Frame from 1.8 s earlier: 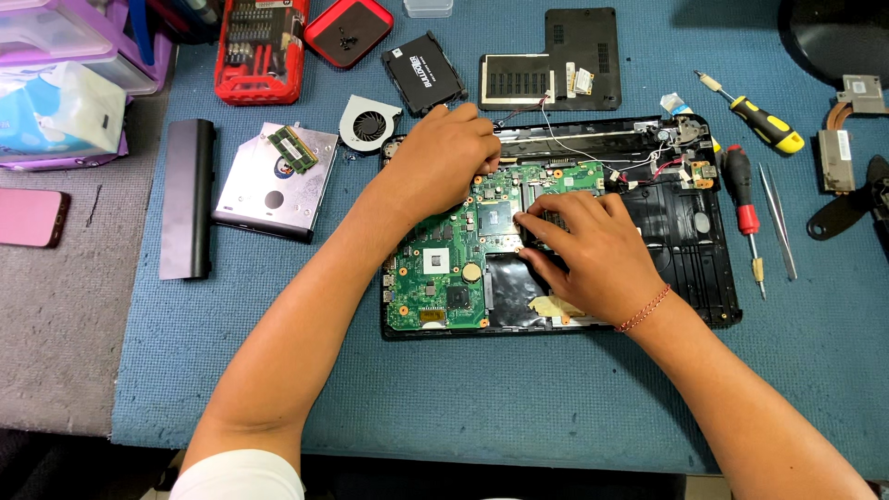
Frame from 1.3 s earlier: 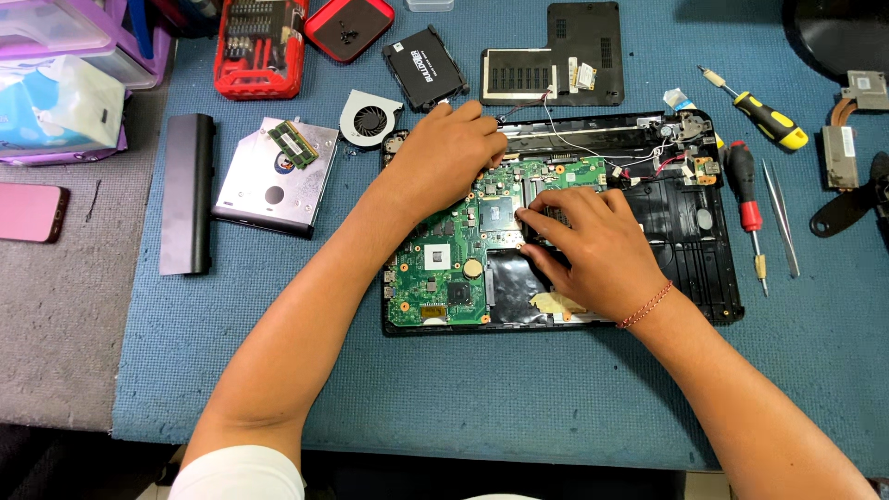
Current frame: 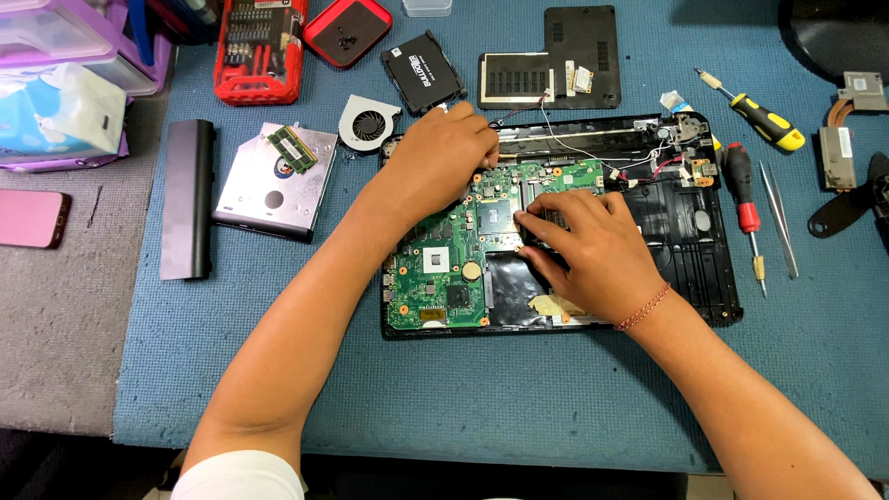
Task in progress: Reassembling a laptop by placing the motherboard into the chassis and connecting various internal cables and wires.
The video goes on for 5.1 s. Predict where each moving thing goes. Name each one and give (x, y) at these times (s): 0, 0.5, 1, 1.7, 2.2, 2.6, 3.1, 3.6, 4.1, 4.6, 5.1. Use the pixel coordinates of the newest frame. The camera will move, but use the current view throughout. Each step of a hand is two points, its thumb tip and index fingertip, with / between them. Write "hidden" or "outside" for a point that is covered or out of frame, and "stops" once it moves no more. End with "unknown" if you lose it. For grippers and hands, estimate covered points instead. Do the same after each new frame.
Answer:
black display cable: hidden hidden (487, 142) (484, 159) (494, 168) (495, 162) (499, 165) (495, 168) (493, 162) (485, 165) (461, 167)
left hand: (497, 162)/(484, 159) (492, 161)/(487, 157) (478, 122)/(482, 127) (456, 171)/(489, 131) (488, 172)/(495, 157) (486, 157)/(500, 143) (488, 162)/(493, 160) (485, 169)/(491, 175) (475, 164)/(472, 168) (471, 175)/(481, 161) (438, 174)/(458, 150)

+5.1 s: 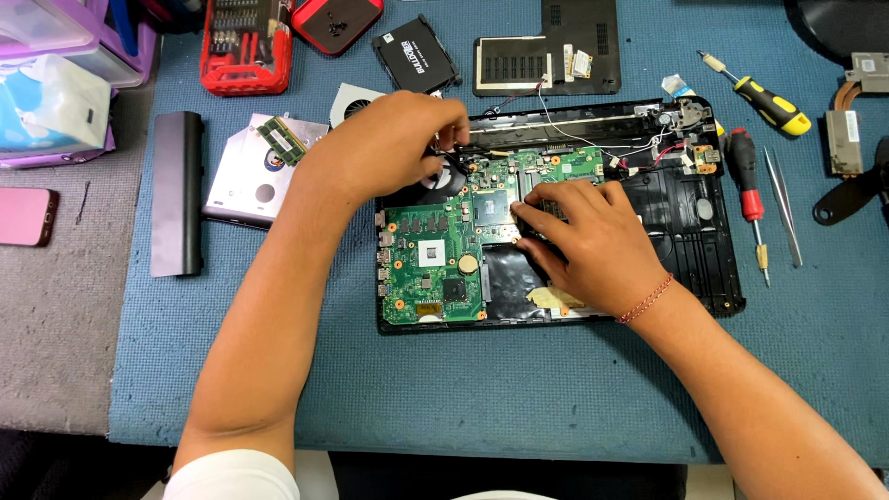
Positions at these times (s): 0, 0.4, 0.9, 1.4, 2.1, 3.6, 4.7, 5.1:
black display cable: (456, 157) (457, 156) (462, 154) (458, 155) (471, 164) (489, 150) (479, 133) (478, 145)
left hand: (432, 165)/(452, 140) (431, 156)/(445, 146) (429, 146)/(444, 147) (431, 144)/(442, 148) (431, 146)/(453, 150) (486, 148)/(488, 148) (477, 135)/(495, 116) (473, 147)/(498, 132)

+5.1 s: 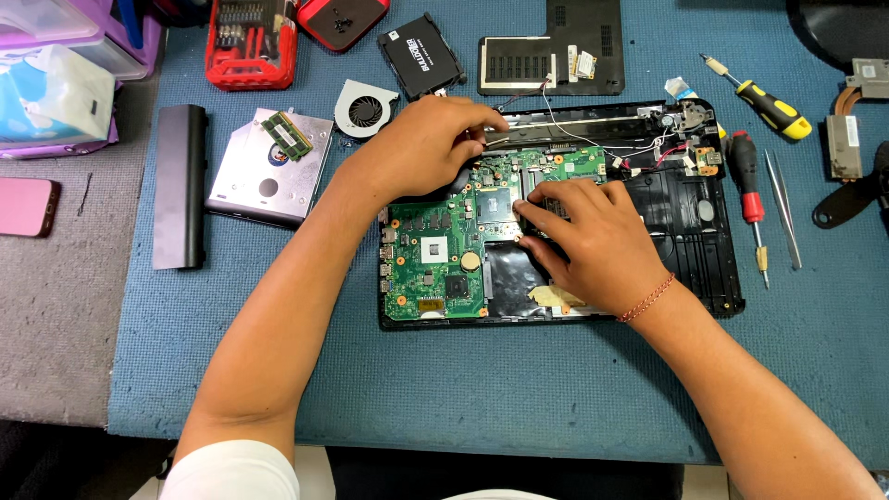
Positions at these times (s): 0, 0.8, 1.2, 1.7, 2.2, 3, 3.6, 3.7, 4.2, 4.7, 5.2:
green laptop motherboard: (482, 221) (491, 218) (503, 220) stops
black display cable: (483, 142) (464, 136) (454, 133) stops
red and black wires with white connector: (645, 160) (634, 159) (638, 164) (633, 155) (626, 150) (625, 142) (627, 136) (626, 134) (648, 117) hidden hidden
left hand: (479, 144)/(504, 129) (513, 207)/(543, 128) (532, 246)/(561, 148) stops
right hand: (526, 235)/(517, 209) (640, 159)/(626, 137) (652, 169)/(650, 166) (633, 169)/(635, 144) (626, 153)/(618, 137) (625, 152)/(629, 149) (619, 147)/(627, 144) (617, 148)/(625, 144) (645, 127)/(645, 130) (622, 169)/(620, 162) (616, 168)/(624, 166)

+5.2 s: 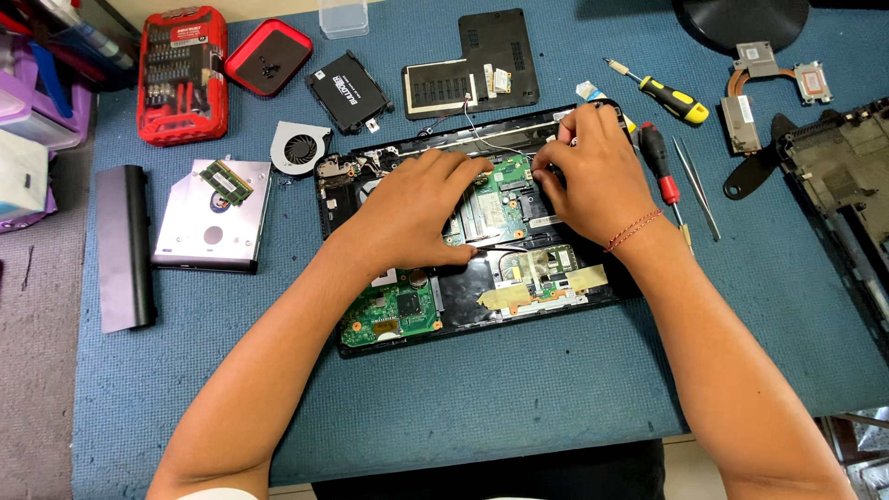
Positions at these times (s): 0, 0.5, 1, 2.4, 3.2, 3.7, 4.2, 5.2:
left hand: (466, 255)/(483, 165) (468, 252)/(485, 158) (468, 255)/(485, 165) (446, 260)/(468, 156) (444, 263)/(470, 152) (451, 263)/(473, 167) (449, 261)/(470, 161) (448, 262)/(472, 146)
right hand: (541, 172)/(546, 170) (543, 175)/(548, 171) (545, 183)/(545, 177) (503, 247)/(514, 246) (518, 283)/(513, 272) (528, 252)/(525, 239) (545, 230)/(551, 226) (526, 263)/(526, 261)

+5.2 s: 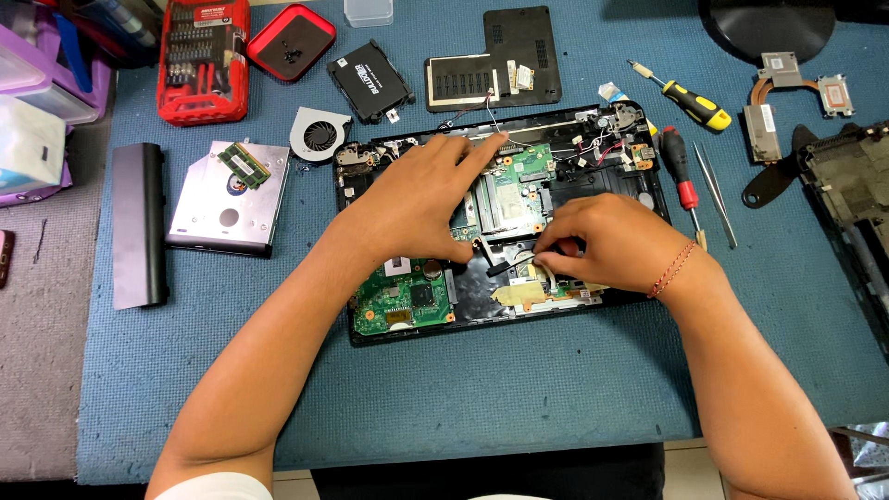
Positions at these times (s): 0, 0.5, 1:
white ribbon cable with black tape: (514, 260) (516, 263) (532, 254)
right hand: (544, 260)/(543, 257) (537, 267)/(550, 262) (560, 270)/(577, 268)

